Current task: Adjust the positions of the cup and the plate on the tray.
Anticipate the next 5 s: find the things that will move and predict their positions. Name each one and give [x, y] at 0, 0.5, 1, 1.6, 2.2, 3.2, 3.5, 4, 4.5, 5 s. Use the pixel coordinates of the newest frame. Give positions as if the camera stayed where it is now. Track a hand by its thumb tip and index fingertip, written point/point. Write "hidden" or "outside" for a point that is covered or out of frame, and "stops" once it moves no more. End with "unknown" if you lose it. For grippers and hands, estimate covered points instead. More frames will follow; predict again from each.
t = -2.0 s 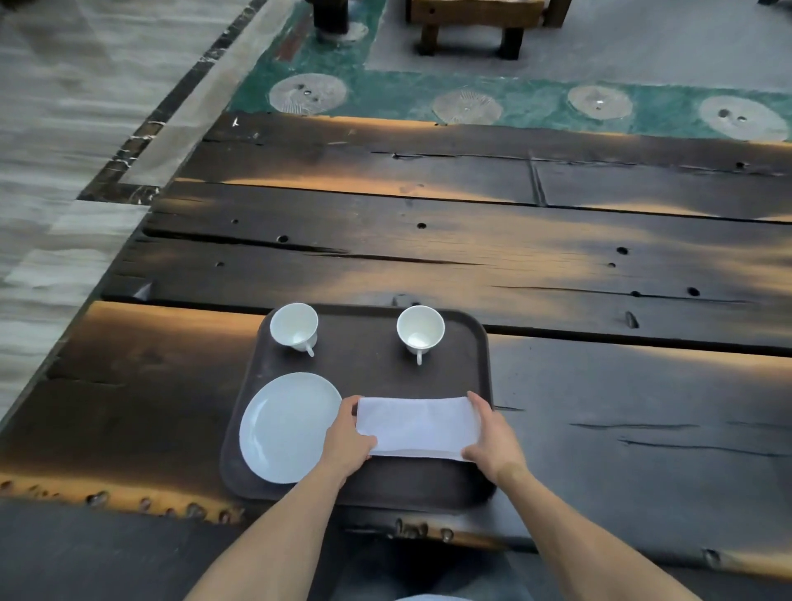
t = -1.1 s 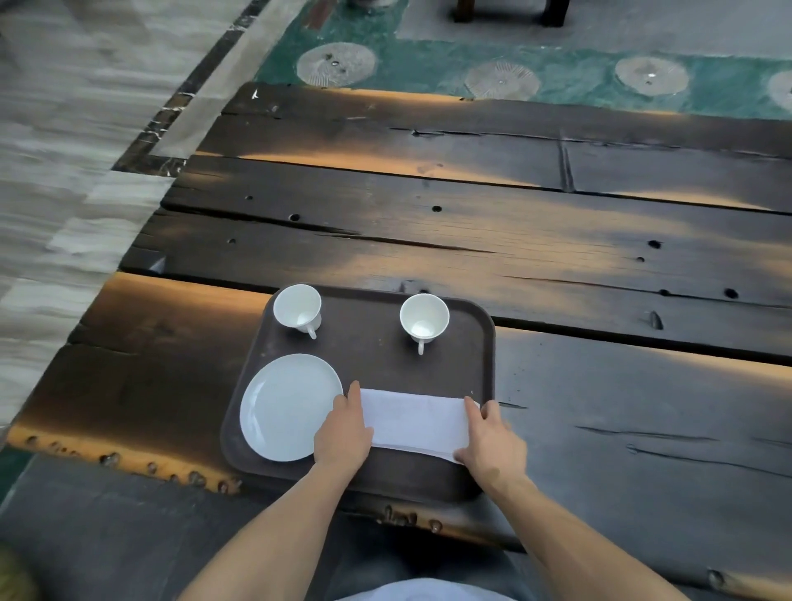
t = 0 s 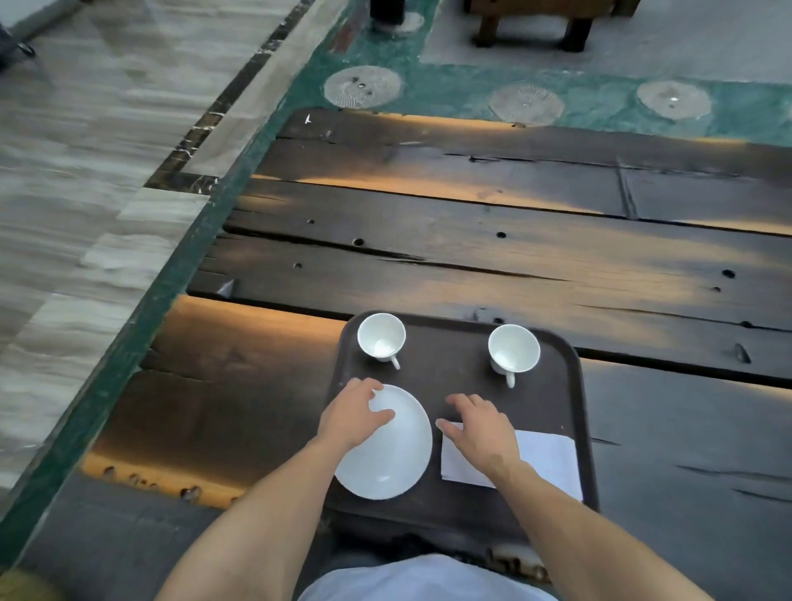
left hand: [390, 406]/[378, 384] [368, 370]/[354, 329] [377, 361]/[369, 322] [370, 358]/[376, 312] [374, 364]/[375, 316] [377, 362]/[376, 319] [377, 360]/[376, 315] [417, 360]/[416, 339] [486, 371]/[477, 350] [500, 372]/[485, 327]
right hand: [438, 415]/[447, 396] [405, 358]/[413, 328] [390, 355]/[398, 316] [383, 359]/[406, 326] [386, 365]/[404, 319] [388, 361]/[401, 318] [394, 361]/[405, 323] [434, 362]/[444, 352] [534, 372]/[535, 374] [534, 369]/[538, 337]

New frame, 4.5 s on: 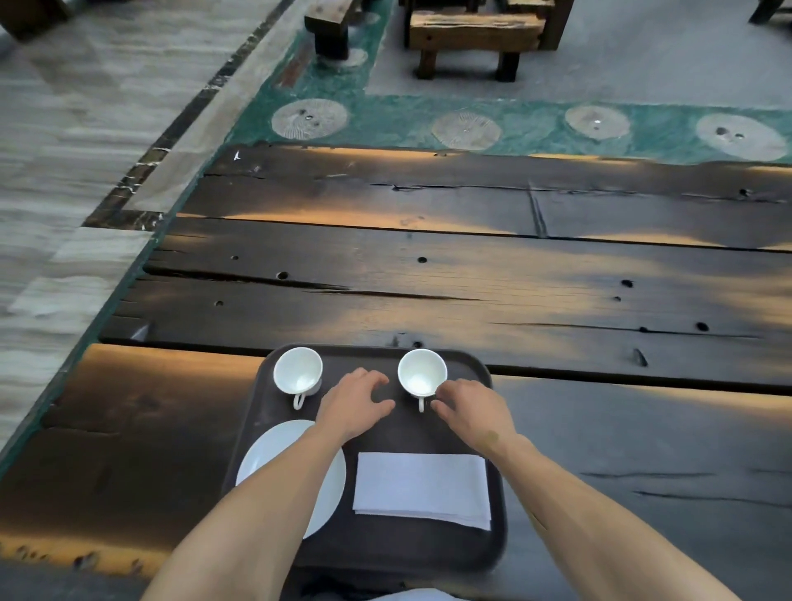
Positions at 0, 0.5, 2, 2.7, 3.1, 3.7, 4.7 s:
left hand: [392, 399]/[387, 378] [409, 399]/[396, 354] [412, 397]/[410, 352] [403, 398]/[401, 352] [406, 399]/[402, 352] [398, 400]/[389, 354] [310, 471]/[307, 434]
right hand: [436, 397]/[440, 398] [441, 393]/[445, 360] [418, 403]/[431, 349] [411, 403]/[424, 349] [411, 403]/[425, 350] [419, 403]/[431, 357] [357, 472]/[372, 443]

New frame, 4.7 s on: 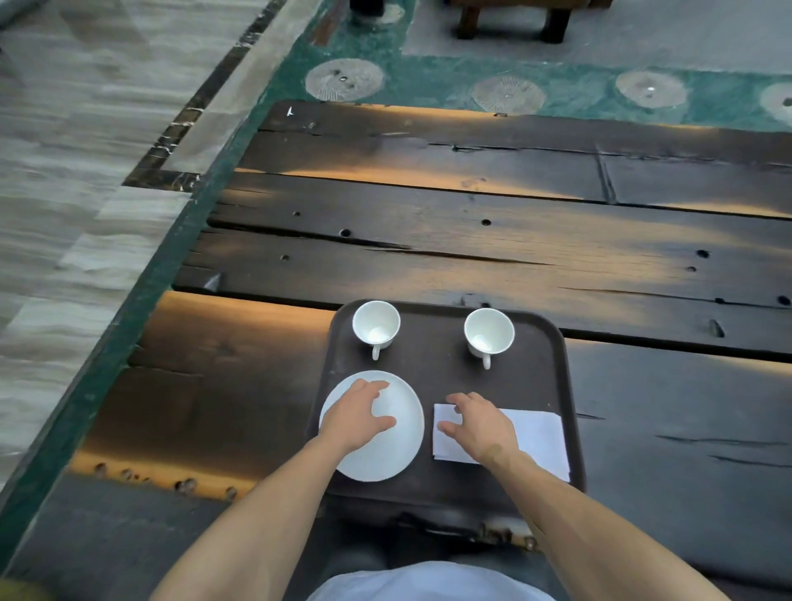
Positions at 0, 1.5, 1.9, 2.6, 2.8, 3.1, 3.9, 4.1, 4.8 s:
left hand: [391, 416]/[384, 383] [328, 436]/[337, 377] [328, 437]/[337, 377] [326, 441]/[335, 380] [326, 443]/[334, 382] [327, 443]/[332, 388] [420, 447]/[411, 399] [453, 451]/[439, 405] [485, 424]/[478, 395]
right hand: [438, 420]/[447, 395] [423, 436]/[416, 392] [424, 434]/[420, 391] [420, 437]/[414, 394] [420, 438]/[413, 398] [419, 443]/[414, 428] [504, 447]/[506, 426] [528, 450]/[530, 427] [505, 427]/[505, 400]

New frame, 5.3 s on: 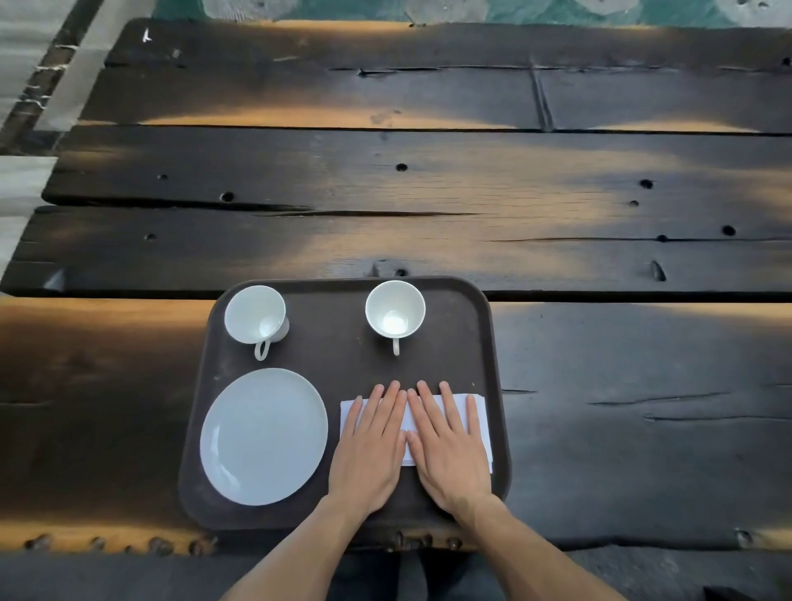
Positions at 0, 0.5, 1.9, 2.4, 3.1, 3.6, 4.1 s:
left hand: [398, 432]/[397, 396] [401, 436]/[396, 395] [412, 466]/[395, 416] [373, 429]/[368, 392] [344, 398]/[349, 397] [339, 385]/[345, 384] [343, 392]/[347, 379]
right hand: [413, 428]/[417, 395] [418, 434]/[421, 392] [418, 464]/[443, 414] [459, 424]/[453, 384] [479, 393]/[473, 392] [473, 384]/[464, 383] [461, 393]/[457, 380]

